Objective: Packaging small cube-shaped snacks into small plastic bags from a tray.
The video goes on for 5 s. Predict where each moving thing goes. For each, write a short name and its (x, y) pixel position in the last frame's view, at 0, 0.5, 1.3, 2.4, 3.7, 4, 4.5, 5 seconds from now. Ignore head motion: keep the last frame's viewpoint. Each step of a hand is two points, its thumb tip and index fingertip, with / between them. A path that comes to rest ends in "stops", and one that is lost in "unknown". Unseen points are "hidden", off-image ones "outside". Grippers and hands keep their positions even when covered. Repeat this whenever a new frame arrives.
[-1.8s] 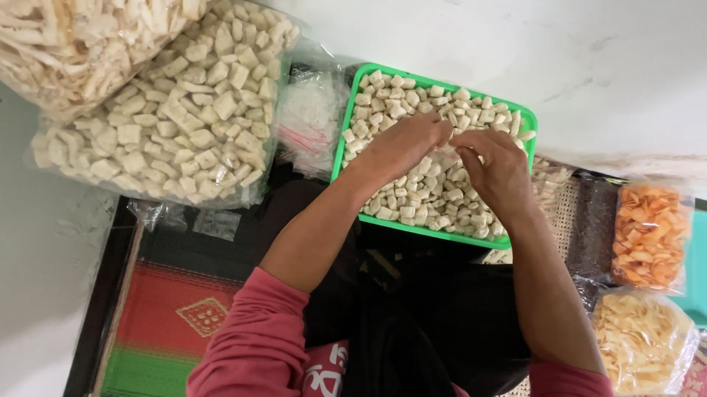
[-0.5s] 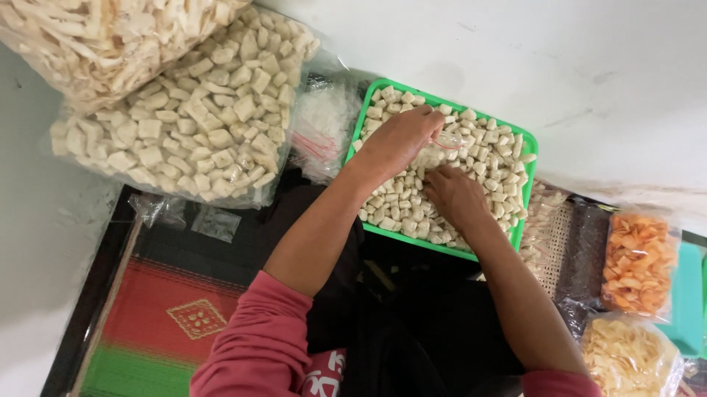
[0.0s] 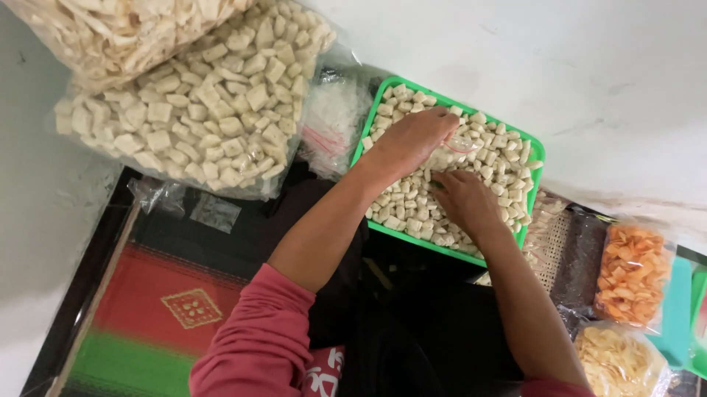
left hand: (440, 146)/(442, 144) (436, 146)/(438, 145) (447, 149)/(445, 150) (448, 159)/(450, 156) (444, 145)/(445, 145) (447, 149)/(449, 149) (439, 143)/(441, 143) (438, 145)/(442, 142)
right hand: (435, 195)/(431, 179) (447, 183)/(442, 173) (493, 156)/(486, 147) (477, 159)/(469, 149) (472, 168)/(469, 156) (471, 155)/(474, 147) (513, 143)/(504, 134) (435, 182)/(443, 170)

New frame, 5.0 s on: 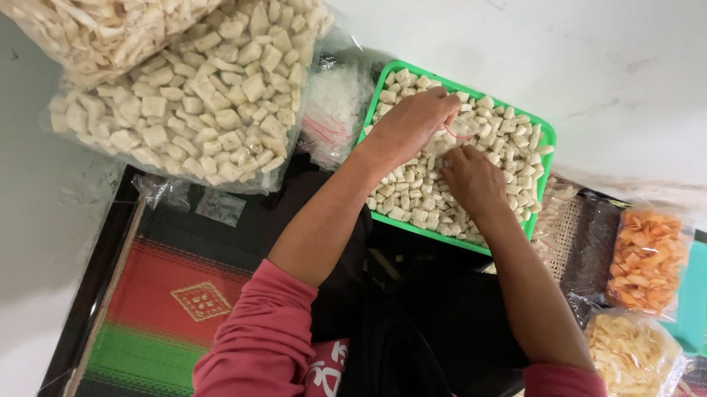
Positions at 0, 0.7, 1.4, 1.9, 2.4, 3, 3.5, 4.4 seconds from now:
small clear zip bag: (450, 136) (457, 154) (456, 145) (450, 132) (450, 132) (458, 152) (462, 155) (466, 190)
left hand: (441, 132)/(445, 129) (453, 138)/(465, 133) (449, 138)/(449, 142) (440, 124)/(446, 126) (437, 128)/(438, 130) (450, 142)/(454, 140) (458, 143)/(460, 139) (476, 182)/(484, 182)
right hand: (439, 171)/(447, 158) (472, 147)/(469, 137) (468, 142)/(479, 130) (459, 164)/(458, 154) (439, 175)/(440, 161) (485, 140)/(484, 135) (493, 146)/(473, 141) (474, 200)/(486, 193)

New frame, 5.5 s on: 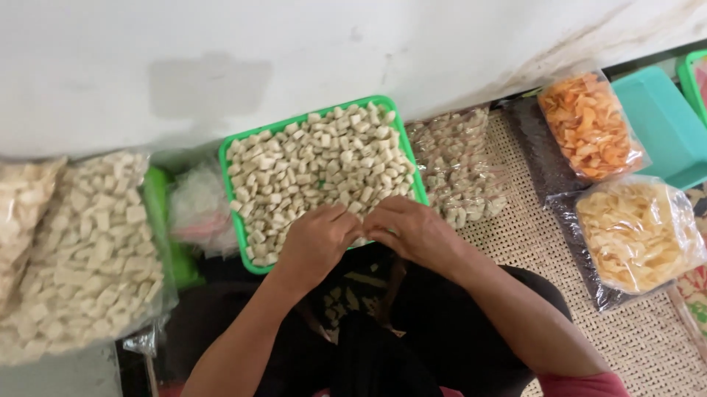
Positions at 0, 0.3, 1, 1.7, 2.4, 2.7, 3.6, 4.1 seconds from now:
small clear zip bag: (362, 234) (389, 208) (549, 136) (483, 116) hidden hidden hidden hidden
left hand: (367, 232)/(351, 232) (372, 229)/(369, 209) (291, 222)/(293, 198) (316, 201)/(321, 190) (317, 232)/(318, 221) (270, 241)/(270, 230) (225, 253)/(222, 240) (220, 253)/(215, 240)
right hand: (366, 237)/(366, 230) (405, 203)/(406, 203) (514, 128)/(510, 130) (489, 124)/(485, 114) (475, 195)/(470, 190) (414, 154)/(411, 148) (190, 231)/(190, 218) (199, 211)/(196, 211)

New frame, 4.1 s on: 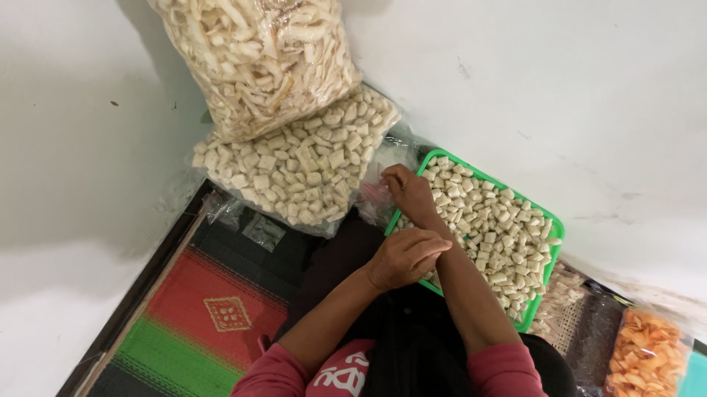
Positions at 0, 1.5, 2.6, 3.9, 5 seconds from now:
small clear zip bag: hidden (490, 242) (489, 234) (493, 241) (494, 225)
left hand: (440, 250)/(454, 242) (485, 246)/(475, 244) (480, 226)/(477, 226) (487, 232)/(487, 235) (489, 217)/(487, 217)
right hand: (384, 177)/(380, 174) (500, 258)/(497, 249) (512, 281)/(508, 262) (508, 238)/(517, 234) (515, 248)/(513, 234)

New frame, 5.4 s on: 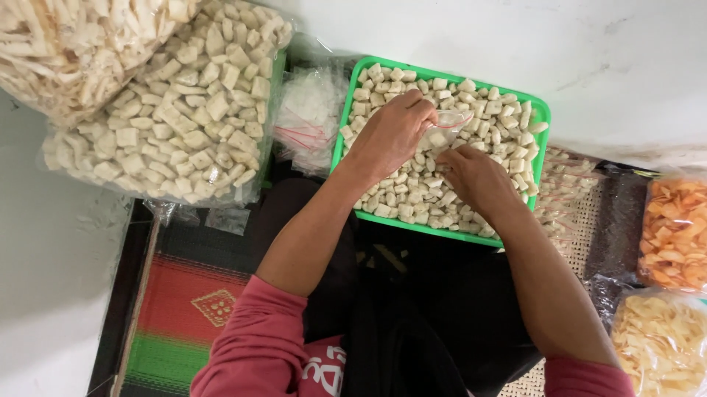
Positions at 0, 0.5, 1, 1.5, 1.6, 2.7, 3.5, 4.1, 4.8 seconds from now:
small clear zip bag: (444, 128) (445, 135) (445, 152) (443, 133) (443, 128) (451, 149) (444, 156) (449, 128) (453, 141)
left hand: (434, 119)/(428, 124) (434, 127)/(431, 129) (441, 140)/(440, 141) (432, 123)/(430, 127) (430, 122)/(427, 125) (442, 142)/(441, 144) (444, 147)/(441, 149) (438, 118)/(437, 118) (437, 133)/(439, 133)
right hand: (446, 174)/(438, 159) (493, 133)/(498, 125) (462, 142)/(453, 138) (489, 140)/(472, 134) (470, 159)/(453, 151) (479, 144)/(472, 133) (483, 155)/(456, 150) (443, 182)/(438, 168) (493, 136)/(498, 130)

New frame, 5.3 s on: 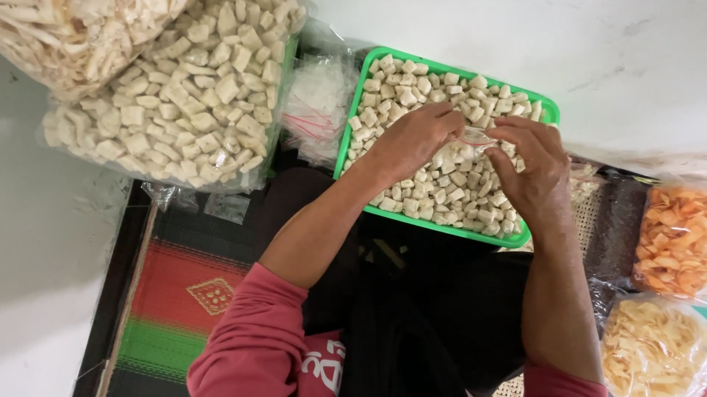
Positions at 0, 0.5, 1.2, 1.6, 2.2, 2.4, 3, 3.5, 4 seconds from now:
small clear zip bag: (462, 148) (455, 154) (453, 131) (452, 131) (450, 155) (449, 155) (451, 155) (449, 122) (450, 124)
left hand: (457, 135)/(456, 136) (457, 148)/(460, 143) (442, 123)/(439, 126) (439, 125)/(439, 126) (444, 145)/(445, 151) (443, 149)/(449, 150) (444, 144)/(447, 143) (438, 117)/(435, 121) (437, 122)/(436, 124)
right hand: (486, 143)/(488, 132) (463, 166)/(467, 151) (451, 174)/(449, 161) (445, 181)/(446, 169) (462, 144)/(464, 135) (477, 144)/(462, 145) (482, 161)/(459, 149) (457, 161)/(458, 153) (458, 165)/(458, 152)

